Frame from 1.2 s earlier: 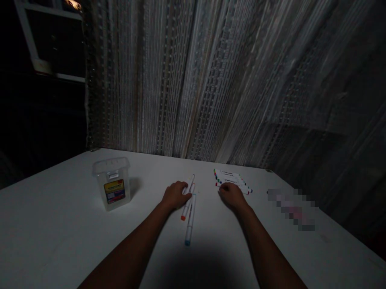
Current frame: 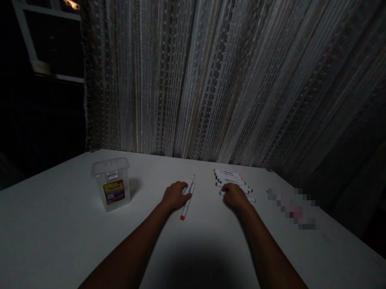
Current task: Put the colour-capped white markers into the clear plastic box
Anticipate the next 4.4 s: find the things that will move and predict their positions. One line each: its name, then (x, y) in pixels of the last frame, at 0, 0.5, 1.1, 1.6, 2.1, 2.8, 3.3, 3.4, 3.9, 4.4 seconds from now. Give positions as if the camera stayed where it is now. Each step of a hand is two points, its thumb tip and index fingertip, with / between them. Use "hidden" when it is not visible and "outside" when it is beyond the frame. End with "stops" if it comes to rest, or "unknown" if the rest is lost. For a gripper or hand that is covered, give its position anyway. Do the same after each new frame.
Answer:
white marker with teal caps: (236, 197) (233, 191) (234, 190) stops
white marker with orange caps: (188, 201) (188, 201) (188, 201) (188, 201) (194, 202) (232, 194) (233, 192) (233, 192) (233, 193) (225, 188)
white marker with purple caps: (190, 188) (190, 188) (190, 188) (190, 188) (190, 188) (190, 188) (189, 187) (189, 188) (191, 190) (201, 193)
right hand: (229, 195)/(222, 191) (234, 193)/(230, 189) (229, 188)/(227, 189) (225, 188)/(222, 189) (190, 208)/(188, 206) (235, 198)/(231, 193) (234, 192)/(232, 190) (233, 192)/(232, 190) (231, 189)/(231, 190) (217, 192)/(212, 188)

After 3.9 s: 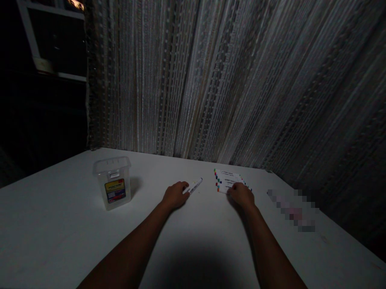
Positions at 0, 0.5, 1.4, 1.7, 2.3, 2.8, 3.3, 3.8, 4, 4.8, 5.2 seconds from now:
white marker with purple caps: (192, 190) (201, 193) (203, 204) (225, 207) (230, 194) stops
white marker with yellow caps: hidden (193, 193) (194, 195) (192, 195) (191, 196) (193, 195) (193, 196) (194, 197) (193, 197) (193, 185) (223, 197)
left hand: (188, 193)/(188, 186) (189, 199)/(190, 193) (190, 198)/(191, 197) (190, 197)/(191, 196) (189, 197)/(191, 196) (190, 198)/(191, 196) (190, 201)/(191, 197) (189, 201)/(190, 199) (189, 200)/(190, 199) (194, 186)/(191, 176) (193, 190)/(193, 187)
right hand: (231, 190)/(231, 191) (217, 192)/(212, 188) (209, 206)/(204, 200) (231, 206)/(226, 206) (230, 191)/(228, 189) (233, 194)/(230, 191) (233, 194)/(230, 191) (234, 195)/(229, 191) (233, 195)/(229, 191) (191, 194)/(192, 193) (230, 201)/(225, 197)

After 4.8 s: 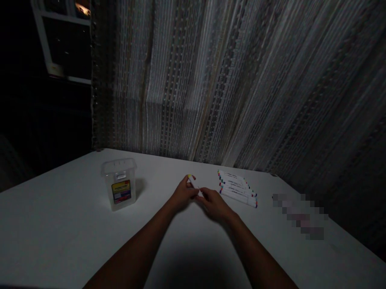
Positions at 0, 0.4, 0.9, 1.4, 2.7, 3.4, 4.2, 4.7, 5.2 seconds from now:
white marker with yellow caps: (197, 188) (227, 200) (234, 199) (234, 197) (239, 202) stops
left hand: (198, 189)/(195, 178) (197, 193)/(197, 190) (197, 193)/(198, 189) (198, 193)/(199, 191) (202, 195)/(200, 195) (201, 195)/(200, 195) (197, 195)/(200, 189) (201, 193)/(199, 191) (201, 195)/(201, 194)
right hand: (196, 197)/(196, 196) (234, 205)/(229, 200) (239, 201)/(235, 193) (235, 200)/(234, 193) (316, 218)/(312, 211) (311, 219)/(316, 217) (195, 188)/(193, 184) (203, 191)/(198, 187) (200, 195)/(196, 192)

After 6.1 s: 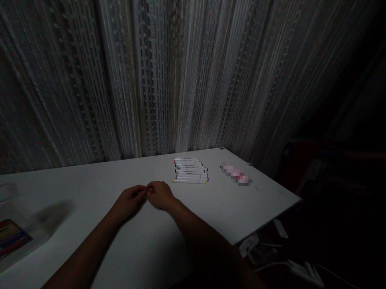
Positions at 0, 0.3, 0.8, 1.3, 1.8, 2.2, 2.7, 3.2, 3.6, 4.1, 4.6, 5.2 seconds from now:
white marker with yellow caps: (191, 181) (191, 181) (191, 181) (187, 180) (184, 191) (184, 196) (184, 196) (164, 197) (162, 192) (149, 187) (144, 185) (143, 185)
left hand: (149, 190)/(150, 192) (149, 190)/(149, 193) (147, 191)/(147, 195) (147, 191)/(147, 195) (147, 191)/(147, 195) (147, 191)/(147, 195) (147, 192)/(148, 195) (145, 190)/(147, 189) (146, 190)/(147, 190) (136, 182)/(135, 183) (124, 178)/(123, 178) (125, 177)/(125, 177)
right hand: (147, 192)/(144, 190) (149, 191)/(143, 190) (162, 185)/(158, 176) (186, 177)/(184, 173) (180, 181)/(177, 181) (178, 184)/(176, 185) (175, 187)/(176, 186) (149, 200)/(148, 194) (145, 193)/(145, 189) (150, 190)/(151, 188) (153, 188)/(156, 186) (154, 190)/(154, 189)

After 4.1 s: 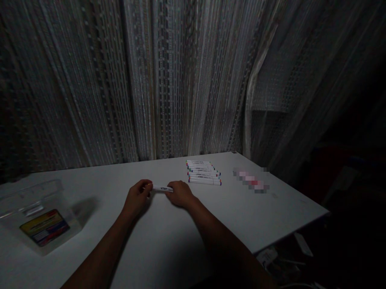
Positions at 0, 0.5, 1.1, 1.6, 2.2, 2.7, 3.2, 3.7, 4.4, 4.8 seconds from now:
left hand: (153, 184)/(152, 185) (144, 180)/(142, 179) (144, 179)/(144, 178) (148, 180)/(147, 179) (150, 181)/(149, 181) (151, 182)/(153, 181) (150, 182)/(151, 181) (153, 183)/(152, 182) (153, 184)/(153, 186) (155, 185)/(154, 188)
right hand: (166, 192)/(167, 191) (169, 190)/(171, 188) (169, 192)/(169, 191) (169, 193)/(168, 192) (165, 194)/(167, 193) (161, 193)/(163, 195) (162, 193)/(164, 195) (162, 193)/(164, 193) (235, 165)/(232, 161) (251, 171)/(248, 167)

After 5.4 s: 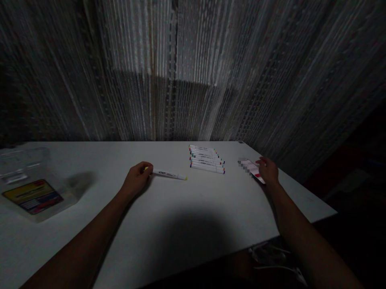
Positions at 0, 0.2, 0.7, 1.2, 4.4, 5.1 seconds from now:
right hand: (261, 161)/(258, 158) (245, 155)/(242, 151) (211, 164)/(208, 160) (257, 170)/(251, 167) unknown

